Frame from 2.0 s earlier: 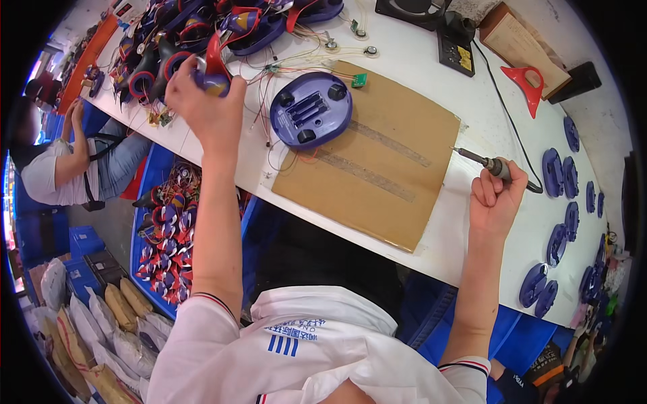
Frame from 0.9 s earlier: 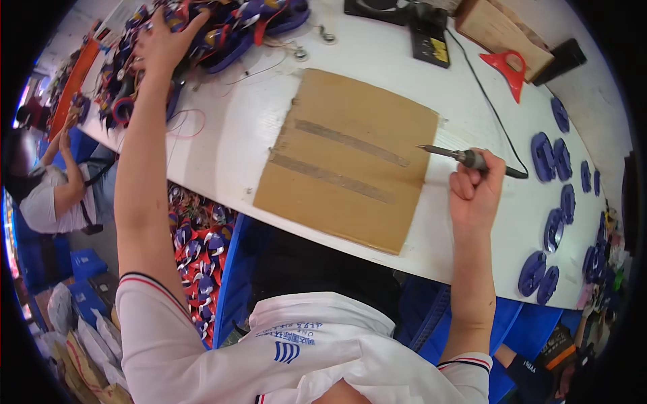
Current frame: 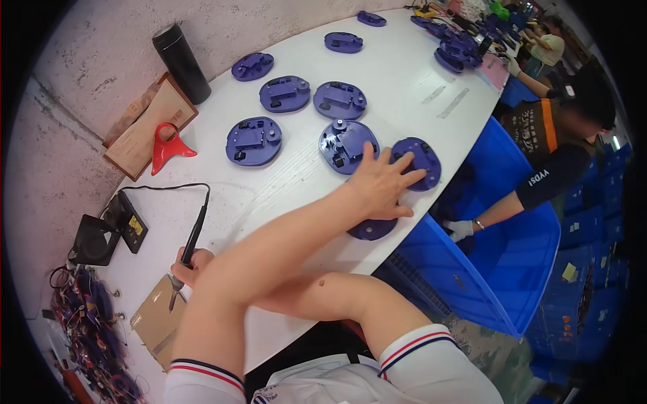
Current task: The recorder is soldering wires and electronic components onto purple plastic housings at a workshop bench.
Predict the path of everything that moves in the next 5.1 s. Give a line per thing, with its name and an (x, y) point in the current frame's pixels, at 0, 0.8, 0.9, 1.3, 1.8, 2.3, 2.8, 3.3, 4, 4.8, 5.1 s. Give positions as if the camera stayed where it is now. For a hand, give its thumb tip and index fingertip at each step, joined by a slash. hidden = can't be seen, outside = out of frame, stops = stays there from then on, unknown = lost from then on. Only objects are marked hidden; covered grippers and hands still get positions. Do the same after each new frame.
soldering iron: (187, 259) (190, 252) (189, 254) (183, 263) (178, 261) (183, 263) (191, 247) (178, 243) (199, 238) stops
purple plastic base: (417, 164) (350, 190) (350, 190) (350, 190) (350, 190) (407, 201) (186, 340) (191, 337) (174, 347) stops
purple plastic base: (253, 67) (243, 100) (221, 166) stops
purple plastic base: (285, 94) (285, 94) (290, 98) (264, 138) stops
purple plastic base: (340, 100) (340, 100) (340, 100) (340, 100) (301, 174) (258, 215) stops
purple plastic base: (349, 146) (298, 187) stops
pile of wired toy assemblies: (89, 328) (89, 328) (89, 328) (89, 328) (89, 328) (89, 328) (89, 328) (89, 328) (89, 328) (89, 328) (97, 350)
left hand: (411, 213)/(421, 169) (284, 66)/(255, 64) (303, 78)/(271, 57) (317, 113)/(291, 78) (324, 170)/(311, 123) (397, 242)/(408, 174) (204, 352)/(162, 352) (215, 349)/(160, 336) (134, 362)/(122, 398) (119, 324)/(87, 328) (116, 300)/(92, 298)
right hand: (173, 268)/(176, 265) (172, 281)/(177, 283) (171, 278)/(176, 279) (169, 278)/(179, 285) (167, 273)/(181, 284) (173, 263)/(183, 270) (181, 238)/(188, 245) (172, 233)/(179, 244) (193, 225)/(197, 237) (191, 235)/(196, 244) (193, 231)/(199, 242)

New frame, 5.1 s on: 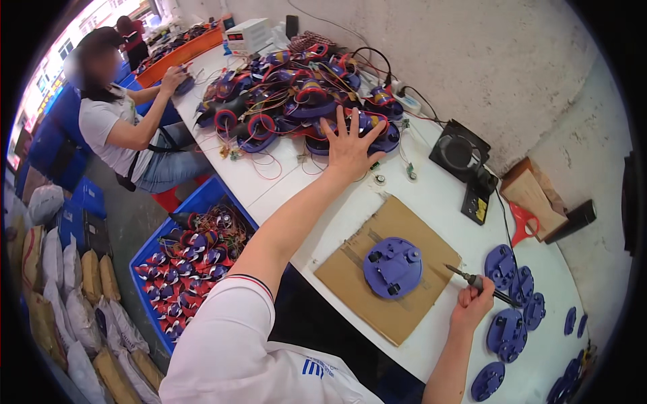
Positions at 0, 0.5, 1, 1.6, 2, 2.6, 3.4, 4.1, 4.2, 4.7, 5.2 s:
soldering iron: (478, 283) (478, 283) (478, 282) (484, 281) (489, 277) (480, 279) (482, 280) (477, 281) (476, 282) (450, 288) (445, 292)
red and purple wired toy shell: hidden hidden hidden hidden hidden (200, 238) (300, 171) (281, 179) stops
pile of wired toy assemblies: (293, 101) (288, 99) (291, 99) (284, 107) (287, 113) (295, 127) stops
left hand: (383, 156)/(385, 124) (361, 147)/(363, 116) (316, 142)/(272, 102) (303, 136)/(267, 99) (247, 249)/(237, 228) (198, 226)/(208, 227) (297, 170)/(310, 138) (393, 280)/(404, 278) (387, 248)/(392, 242) (372, 276)/(379, 268) (375, 285)/(373, 287)
right hand: (488, 277)/(479, 282) (491, 278)/(480, 283) (490, 278)/(480, 281) (493, 277)/(484, 280) (499, 274)/(489, 278) (491, 274)/(482, 277) (492, 276)/(483, 283) (488, 278)/(478, 277) (487, 278)/(476, 277) (464, 281)/(454, 285) (459, 285)/(449, 289)

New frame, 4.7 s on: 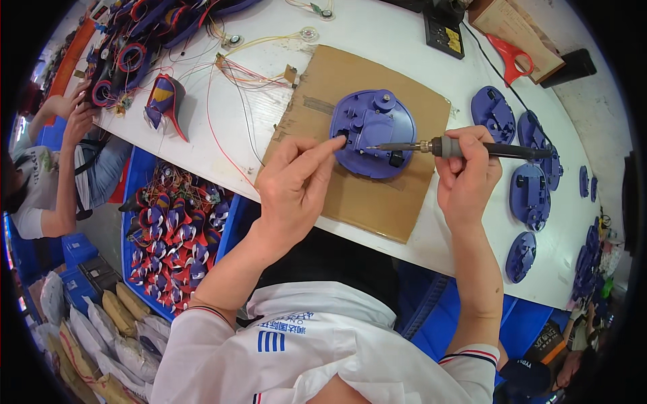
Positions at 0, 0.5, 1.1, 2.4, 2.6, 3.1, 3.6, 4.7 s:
left hand: (331, 161)/(336, 147) (342, 172)/(337, 176) (335, 171)/(330, 172) (336, 167)/(333, 168) (336, 167)/(333, 168) (336, 167)/(333, 168) (267, 221)/(287, 212) (362, 119)/(368, 106)

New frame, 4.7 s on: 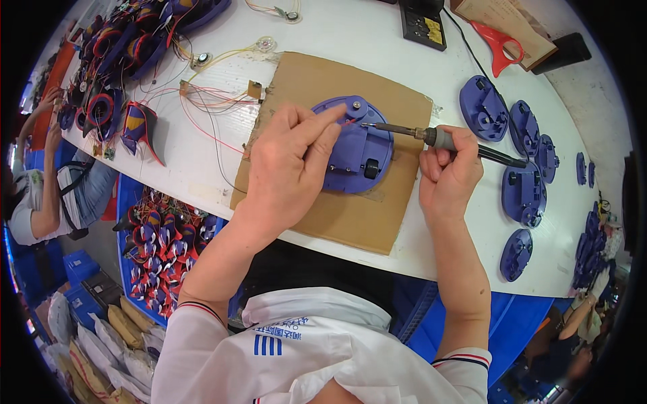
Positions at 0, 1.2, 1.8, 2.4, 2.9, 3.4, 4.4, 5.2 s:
soldering iron: (443, 139) (441, 140) (441, 140) (444, 141) (449, 142) (455, 142) (473, 127) (471, 120)
purple plastic base: (350, 144) (350, 144) (350, 144) (350, 144) (350, 144) (350, 144) (367, 133) (363, 125)
left hand: (332, 130)/(338, 116) (341, 140)/(339, 137) (343, 137)/(341, 135) (344, 138)/(340, 137) (345, 137)/(341, 136) (353, 148)/(345, 128) (382, 171)/(366, 96) (379, 161)/(361, 99)
right hand: (460, 129)/(443, 134) (457, 128)/(442, 135) (458, 129)/(442, 136) (461, 130)/(445, 137) (466, 132)/(448, 135) (474, 133)/(453, 134) (490, 122)/(478, 135) (489, 119)/(480, 132)

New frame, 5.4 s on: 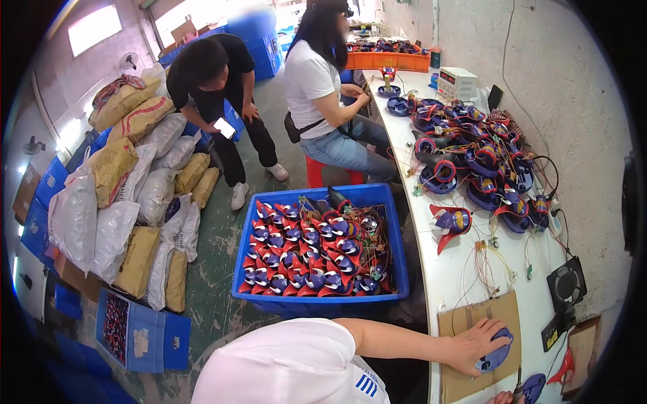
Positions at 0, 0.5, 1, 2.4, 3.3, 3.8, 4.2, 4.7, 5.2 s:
soldering iron: (519, 394) (519, 393) (518, 395) (514, 398) (512, 398) (507, 401) (520, 402) outside (526, 392)
purple plastic base: (492, 348) (493, 349) (493, 349) (498, 313) (493, 303) (542, 173) hidden hidden hidden
purple plastic base: (533, 387) (533, 387) (533, 387) (533, 387) (533, 387) (533, 387) (533, 387) (530, 377) (473, 361)
red and purple wired toy shell: (452, 222) (452, 222) (452, 222) (452, 222) (492, 296) (535, 162) hidden hidden hidden
left hand: (475, 370)/(507, 338) (477, 371)/(507, 341) (477, 372)/(504, 342) (501, 301)/(501, 295) (479, 314)/(507, 281) (533, 186)/(548, 152) (542, 266)/(546, 257) (508, 387)/(545, 356) (440, 366)/(493, 350)
right hand: (525, 396)/(516, 398) (526, 396)/(517, 398) (526, 396)/(517, 398) (522, 398)/(514, 401) (520, 398)/(511, 400) (515, 402)/(510, 399) (527, 403)/(523, 400) outside (531, 396)/(525, 394)

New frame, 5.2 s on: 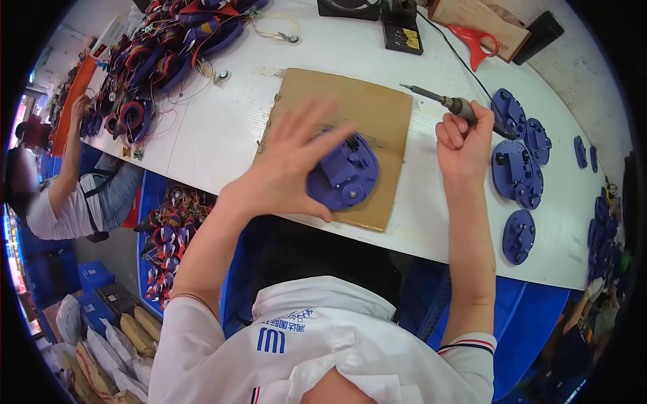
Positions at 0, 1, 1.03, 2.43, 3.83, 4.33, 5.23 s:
soldering iron: (462, 108) (471, 119) (470, 117) (463, 117) (452, 122) (449, 120) (460, 121)
purple plastic base: (342, 170) (316, 151) stops
dark wired toy shell: hidden hidden hidden (193, 237) (52, 115) (88, 94) (175, 67)
left hand: (325, 212)/(344, 135) (213, 161)/(186, 149) (187, 165)/(164, 160) (181, 236)/(191, 227) (49, 116)/(52, 77) (41, 128)/(40, 103) (175, 78)/(202, 43)
right hand: (474, 104)/(462, 111) (476, 111)/(470, 123) (478, 111)/(472, 122) (471, 108)/(466, 123) (460, 113)/(456, 125) (457, 111)/(454, 123) (468, 111)/(458, 119)

